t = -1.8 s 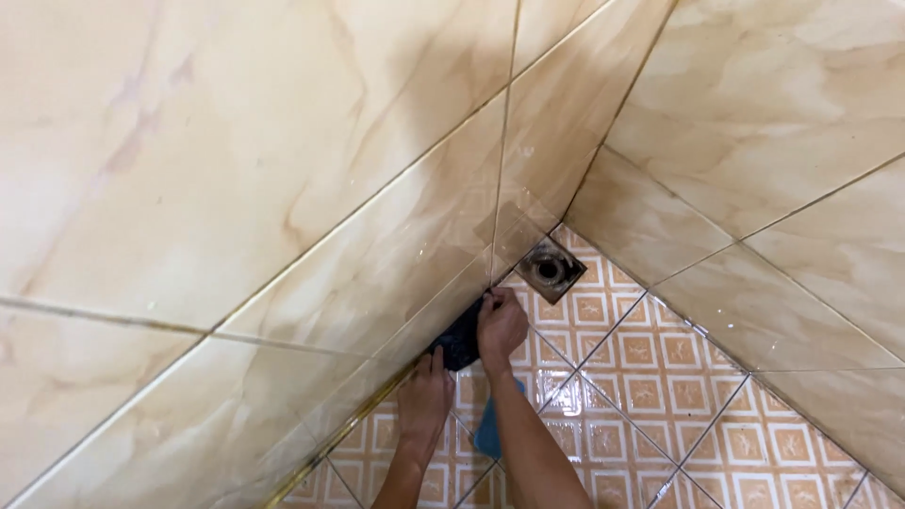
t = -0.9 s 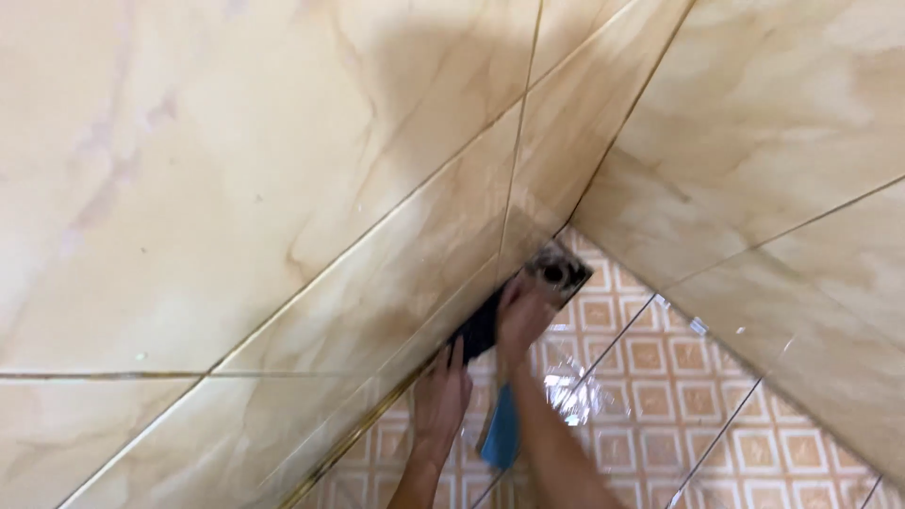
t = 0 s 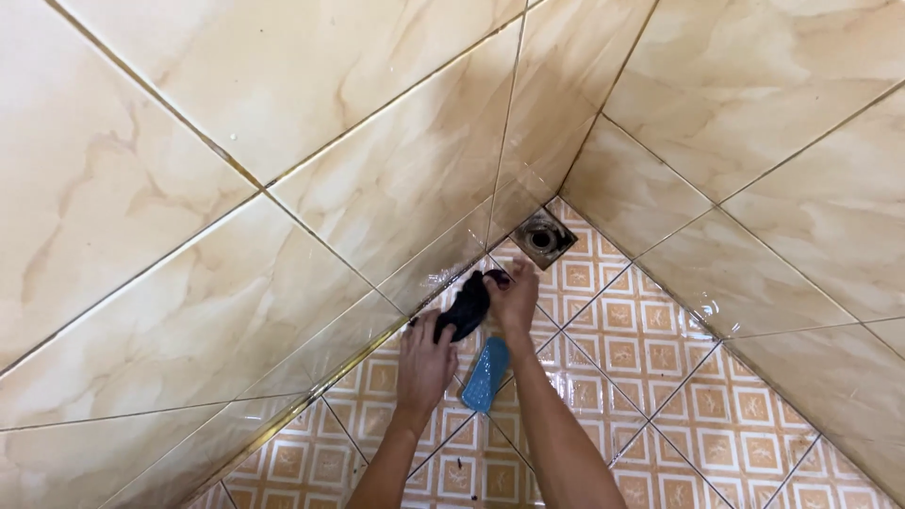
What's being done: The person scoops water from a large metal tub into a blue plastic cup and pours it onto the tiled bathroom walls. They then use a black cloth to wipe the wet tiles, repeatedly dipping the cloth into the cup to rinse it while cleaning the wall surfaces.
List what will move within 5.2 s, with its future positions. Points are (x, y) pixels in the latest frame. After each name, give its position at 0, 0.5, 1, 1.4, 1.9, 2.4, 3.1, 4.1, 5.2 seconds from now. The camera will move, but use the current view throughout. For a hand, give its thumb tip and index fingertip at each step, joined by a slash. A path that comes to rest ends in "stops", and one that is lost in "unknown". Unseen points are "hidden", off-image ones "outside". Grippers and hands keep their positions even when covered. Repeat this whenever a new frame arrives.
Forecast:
black cloth: (467, 307) (481, 287) (472, 299) (469, 296) (463, 299) (459, 301) (479, 273) (496, 272) (520, 253)
left hand: (454, 350)/(454, 328) (462, 319)/(463, 290) (454, 326)/(458, 303) (440, 328)/(458, 308) (439, 328)/(451, 305) (438, 328)/(448, 304) (461, 295)/(466, 279) (471, 305)/(478, 273) (481, 294)/(501, 264)
right hand: (484, 278)/(513, 261) (500, 248)/(513, 242) (490, 266)/(490, 258) (493, 261)/(497, 255) (486, 261)/(491, 253) (483, 263)/(489, 259) (505, 246)/(511, 239) (518, 237)/(516, 236) (554, 209)/(553, 208)

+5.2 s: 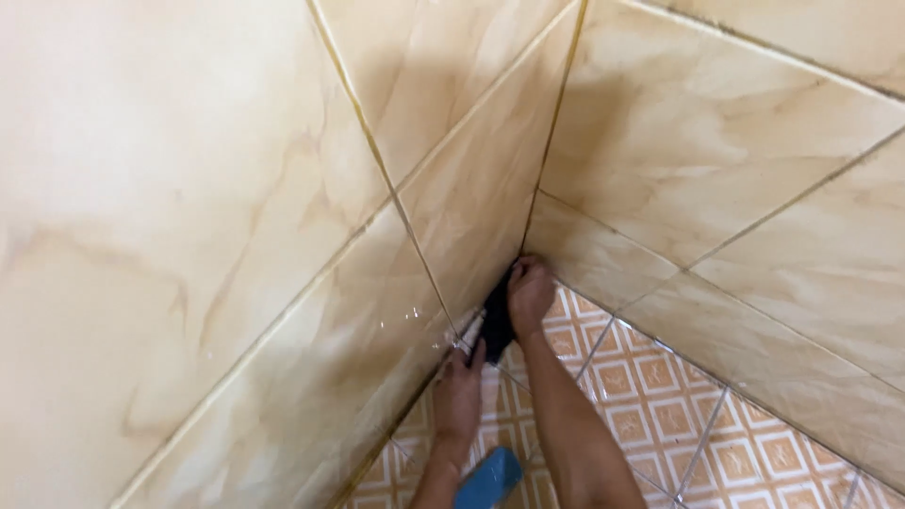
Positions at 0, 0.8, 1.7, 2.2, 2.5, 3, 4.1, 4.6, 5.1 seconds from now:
black cloth: (495, 322) (500, 309) (497, 308) (494, 286) (495, 296) (495, 281) (498, 291) (501, 274) (495, 303)
left hand: (464, 378)/(478, 341) (484, 352)/(482, 342) (483, 347)/(482, 335) (481, 337)/(485, 321) (480, 337)/(484, 324) (483, 322)/(483, 312) (469, 339)/(470, 330) (476, 335)/(476, 327) (476, 346)/(476, 336)
right hand: (520, 266)/(518, 264) (523, 266)/(514, 262) (520, 263)/(520, 260) (511, 249)/(518, 247) (511, 253)/(518, 252) (519, 239)/(518, 233) (528, 242)/(526, 237) (534, 220)/(532, 212) (521, 261)/(519, 261)

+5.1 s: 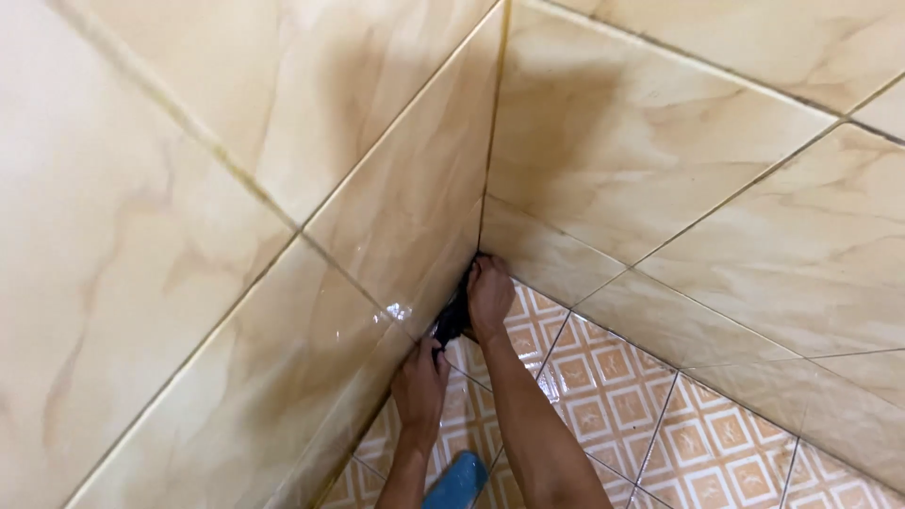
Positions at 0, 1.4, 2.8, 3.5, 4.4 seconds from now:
black cloth: (454, 311) (453, 318) (439, 359) (507, 382) outside
left hand: (436, 356)/(436, 346) (434, 356)/(435, 345) (418, 400)/(418, 386) (487, 400)/(483, 375) outside
right hand: (478, 266)/(476, 266) (482, 280)/(476, 271) (457, 316)/(453, 308) (539, 369)/(532, 360) outside

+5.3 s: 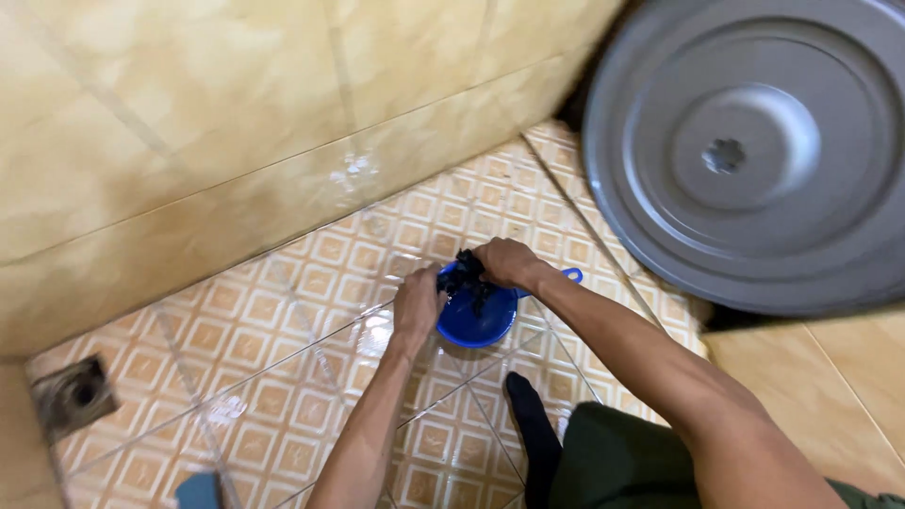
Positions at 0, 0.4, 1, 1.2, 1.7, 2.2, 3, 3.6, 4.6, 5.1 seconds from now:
black cloth: (467, 277) (292, 293) (218, 361) (243, 362) (152, 360) outside (287, 341) (147, 412) (135, 439) (156, 414)
blue plastic cup with handle: (475, 307) (291, 336) (167, 404) (165, 395) stops
left hand: (442, 295)/(441, 274) (269, 321)/(256, 300) (220, 377)/(202, 371) (232, 378)/(237, 368) (142, 383)/(152, 376) outside (270, 356)/(263, 342) (155, 450)/(145, 452) (144, 458)/(129, 448) (167, 431)/(154, 420)
right hand: (479, 278)/(478, 262) (311, 291)/(304, 266) (227, 351)/(227, 352) (252, 343)/(254, 342) (103, 346)/(117, 331) outside (320, 328)/(309, 321) (165, 339)/(156, 333) (112, 417)/(101, 419) (138, 392)/(137, 392)

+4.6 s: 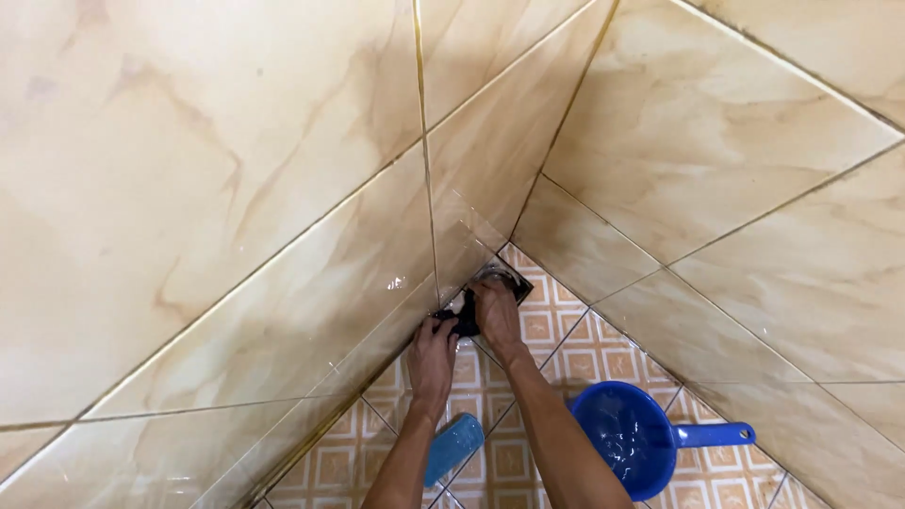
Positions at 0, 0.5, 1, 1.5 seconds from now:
black cloth: (462, 317) (482, 322) (459, 301) (464, 303)
left hand: (455, 334)/(458, 319) (474, 337)/(479, 323) (452, 325)/(449, 307) (461, 326)/(462, 315)
right hand: (473, 291)/(467, 283) (496, 301)/(492, 297) (478, 279)/(471, 273) (476, 289)/(474, 275)

